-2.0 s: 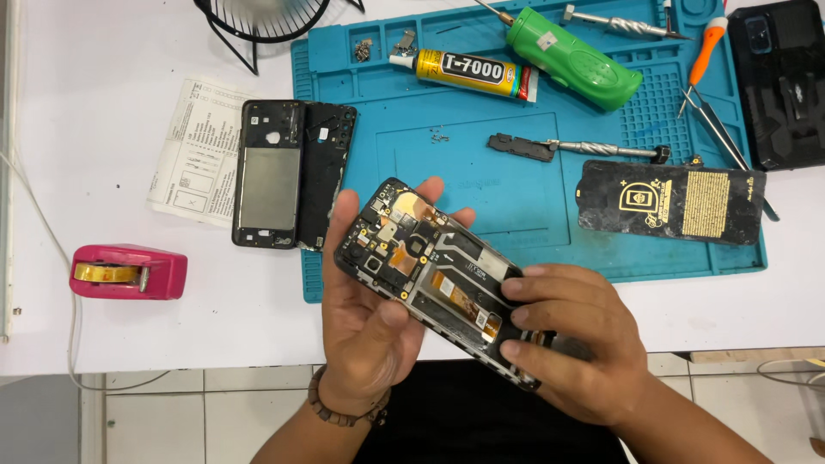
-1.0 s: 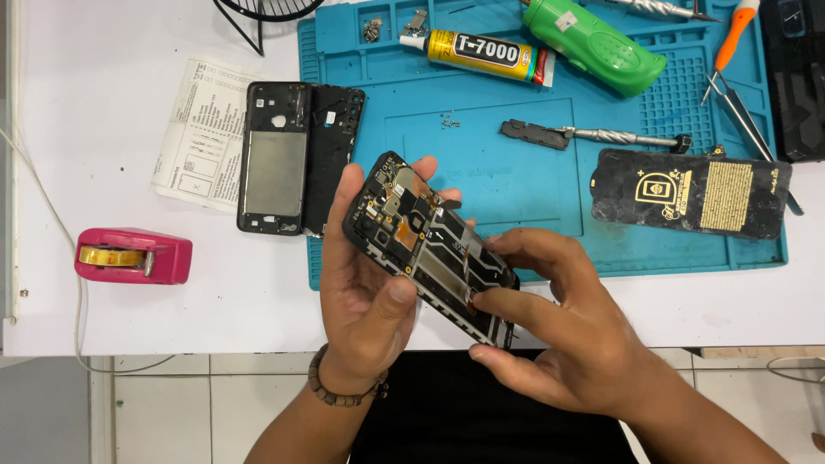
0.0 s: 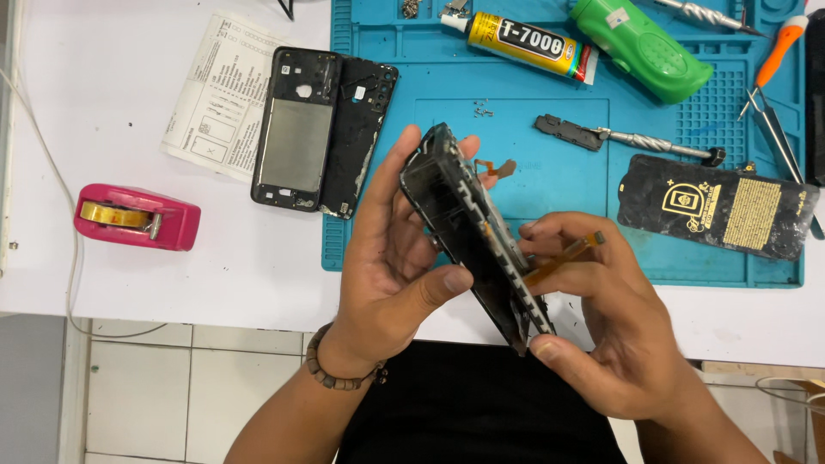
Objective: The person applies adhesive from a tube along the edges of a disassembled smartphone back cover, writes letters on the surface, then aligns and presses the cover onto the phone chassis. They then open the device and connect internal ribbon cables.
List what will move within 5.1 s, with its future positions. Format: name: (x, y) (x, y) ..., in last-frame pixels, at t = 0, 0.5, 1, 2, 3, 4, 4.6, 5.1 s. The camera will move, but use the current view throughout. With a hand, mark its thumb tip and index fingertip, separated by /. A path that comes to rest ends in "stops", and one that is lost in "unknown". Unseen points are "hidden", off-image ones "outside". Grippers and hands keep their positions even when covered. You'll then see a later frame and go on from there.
disassembled smartphone chassis with screen: (474, 238) (478, 235) (485, 227) (480, 217) (484, 214) (485, 212) (491, 231) (476, 247)
left hand: (469, 282)/(413, 144) (456, 279)/(411, 144) (472, 262)/(409, 140) (484, 241)/(408, 142) (489, 239)/(419, 128) (484, 235)/(420, 125) (485, 258)/(435, 143) (467, 269)/(427, 165)
right hand: (543, 344)/(528, 303) (567, 340)/(550, 276) (566, 329)/(544, 268) (598, 291)/(506, 248) (594, 289)/(503, 245) (593, 279)/(498, 247) (574, 339)/(530, 292) (518, 382)/(511, 314)

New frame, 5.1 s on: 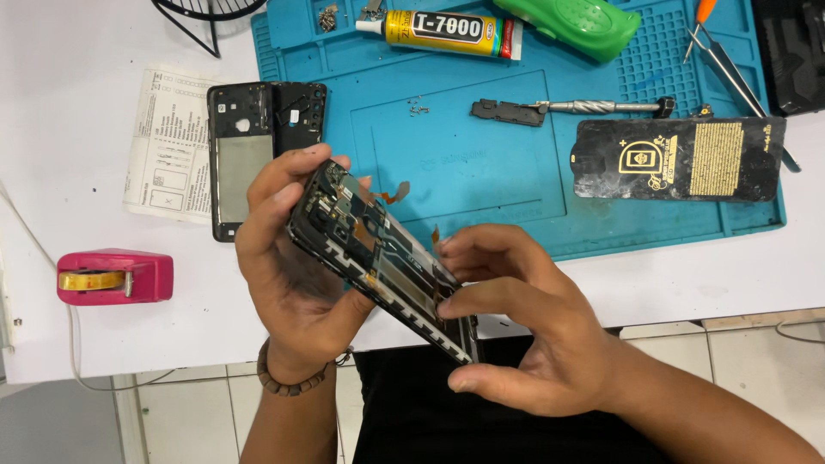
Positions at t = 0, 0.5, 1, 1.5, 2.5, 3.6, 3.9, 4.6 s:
disassembled smartphone chassis with screen: (384, 264) (415, 238) (410, 234) (413, 228) (409, 225) (412, 226) (414, 226) (419, 236)
left hand: (374, 289)/(296, 201) (415, 276)/(339, 166) (421, 254)/(339, 151) (427, 251)/(347, 147) (429, 247)/(344, 138) (426, 256)/(341, 144) (425, 260)/(346, 143) (434, 270)/(344, 156)
right hand: (456, 388)/(444, 320) (478, 339)/(471, 315) (488, 315)/(457, 289) (494, 302)/(457, 279) (493, 297)/(460, 279) (504, 291)/(456, 267) (505, 294)/(456, 266) (508, 302)/(456, 263)

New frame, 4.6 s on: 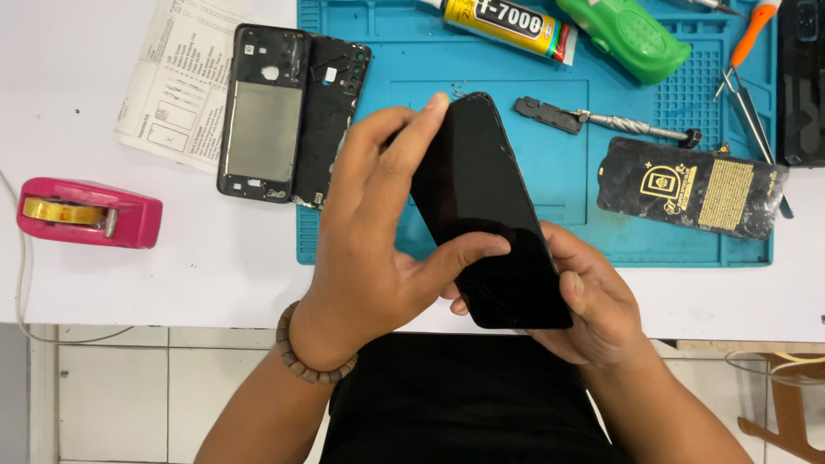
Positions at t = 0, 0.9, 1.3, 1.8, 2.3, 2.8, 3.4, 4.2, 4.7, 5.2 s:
disassembled smartphone chassis with screen: (487, 213) (463, 255) (458, 264) (466, 280) (495, 254) (488, 266) (457, 248) (443, 223) (457, 223) (454, 225)
left hand: (505, 248)/(438, 113) (402, 221)/(437, 211) (395, 234)/(440, 190) (440, 258)/(470, 237) (365, 286)/(395, 170) (405, 283)/(423, 257) (393, 203)/(396, 197) (382, 178)/(374, 170) (417, 179)/(405, 172) (381, 248)/(435, 158)
right hand: (569, 291)/(502, 249) (531, 302)/(505, 293) (527, 303)/(496, 257) (527, 312)/(499, 264) (552, 291)/(526, 287) (544, 298)/(532, 308) (524, 326)/(533, 231) (526, 264)/(505, 227) (520, 267)/(503, 235) (526, 275)/(498, 240)

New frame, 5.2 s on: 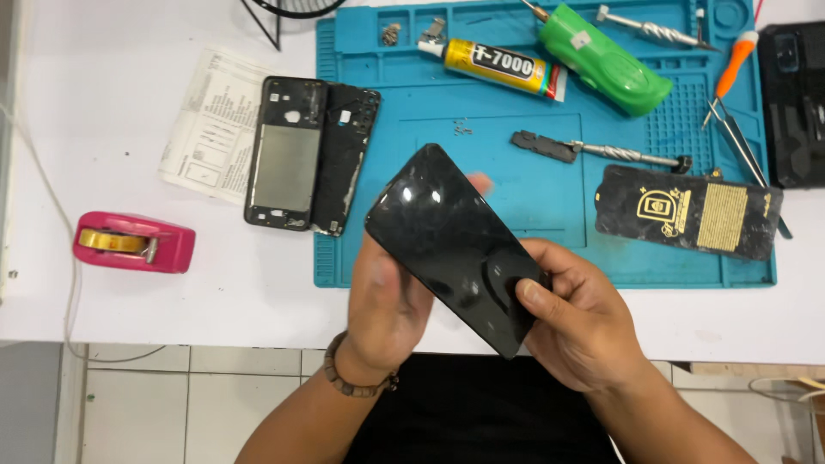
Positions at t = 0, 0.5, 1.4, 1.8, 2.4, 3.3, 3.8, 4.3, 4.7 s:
disassembled smartphone chassis with screen: (454, 249) (462, 288) (471, 292) (471, 293) (438, 223) (497, 128) (511, 147) (505, 152) (505, 150)
left hand: (386, 269)/(434, 190) (434, 347)/(490, 216) (451, 320)/(519, 261) (451, 314)/(510, 293) (437, 221)/(395, 152) (473, 149)/(451, 62) (502, 190)/(462, 91) (501, 195)/(454, 92) (505, 199)/(456, 94)
right hand: (523, 294)/(498, 262) (523, 315)/(510, 264) (508, 284)/(488, 266) (498, 281)/(484, 268) (458, 310)/(469, 224) (536, 184)/(571, 140) (521, 188)/(522, 164) (524, 194)/(519, 169) (529, 188)/(516, 170)

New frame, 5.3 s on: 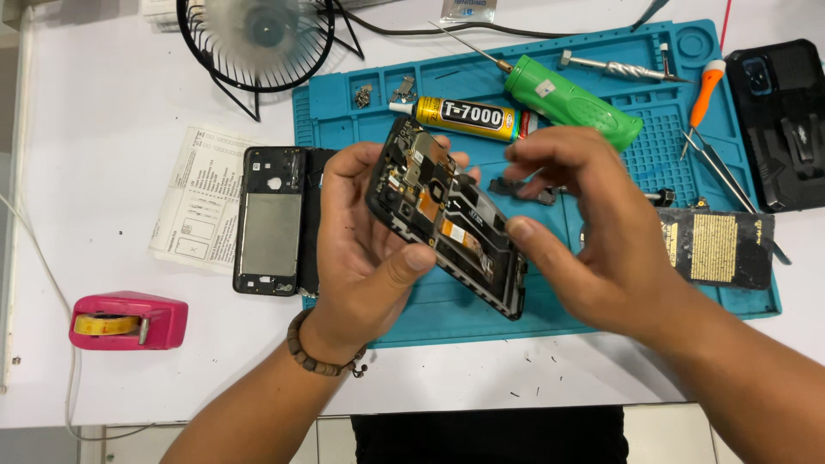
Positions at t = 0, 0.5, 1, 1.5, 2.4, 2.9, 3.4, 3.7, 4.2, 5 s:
disassembled smartphone chassis with screen: (449, 219) (448, 178) (442, 182) (437, 182) (459, 264) (471, 257) (453, 255) (460, 257) stops
left hand: (427, 262)/(397, 166) (462, 228)/(436, 159) (435, 200)/(440, 164) (418, 190)/(433, 163) (445, 254)/(425, 253) (474, 281)/(434, 243) (463, 274)/(428, 217) (466, 270)/(430, 216) (467, 273)/(430, 211) (467, 276)/(437, 214)
right hand: (519, 224)/(520, 159) (504, 216)/(500, 195) (496, 226)/(498, 204) (493, 229)/(489, 200) (496, 249)/(482, 228) unknown

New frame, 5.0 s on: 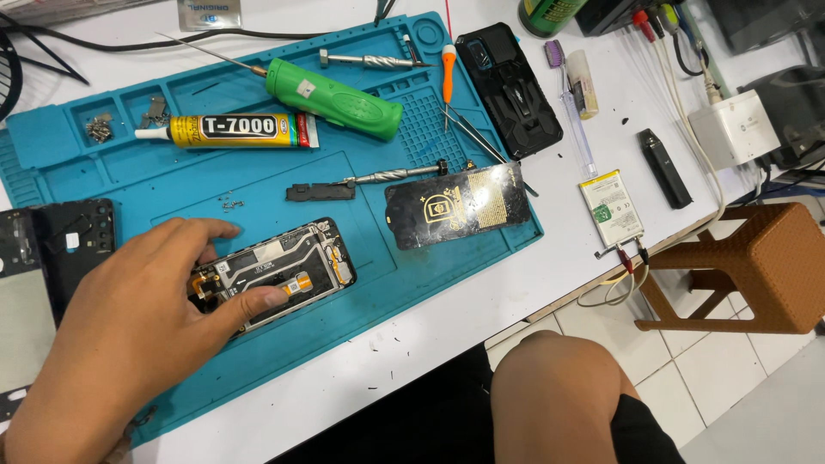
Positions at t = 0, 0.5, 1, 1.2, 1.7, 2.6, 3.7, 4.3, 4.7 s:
disassembled smartphone chassis with screen: (273, 276) (255, 281) (266, 277) (271, 278) (265, 284) (277, 274) (268, 292) stops
black screen protector with gold print: (458, 205) (458, 205) (442, 211) (442, 230) (460, 226) stops
small circuit board: (469, 165) (469, 165) (469, 165) (469, 176) (471, 167) (280, 198) (270, 205) (273, 210) (270, 212)
left hand: (278, 298)/(231, 242) (284, 342)/(246, 245) (301, 312)/(247, 270) (307, 309)/(264, 254) (276, 286)/(245, 270) (247, 258)/(255, 218) (247, 274)/(232, 235) (260, 278)/(227, 241) (251, 280)/(234, 247)
right hand: outside (346, 205)/(329, 165) (479, 208)/(479, 165) (476, 224)/(477, 182) (474, 188)/(483, 178) (297, 200)/(295, 194) (286, 214)/(291, 206) (288, 221)/(289, 212) (284, 229)/(288, 220)

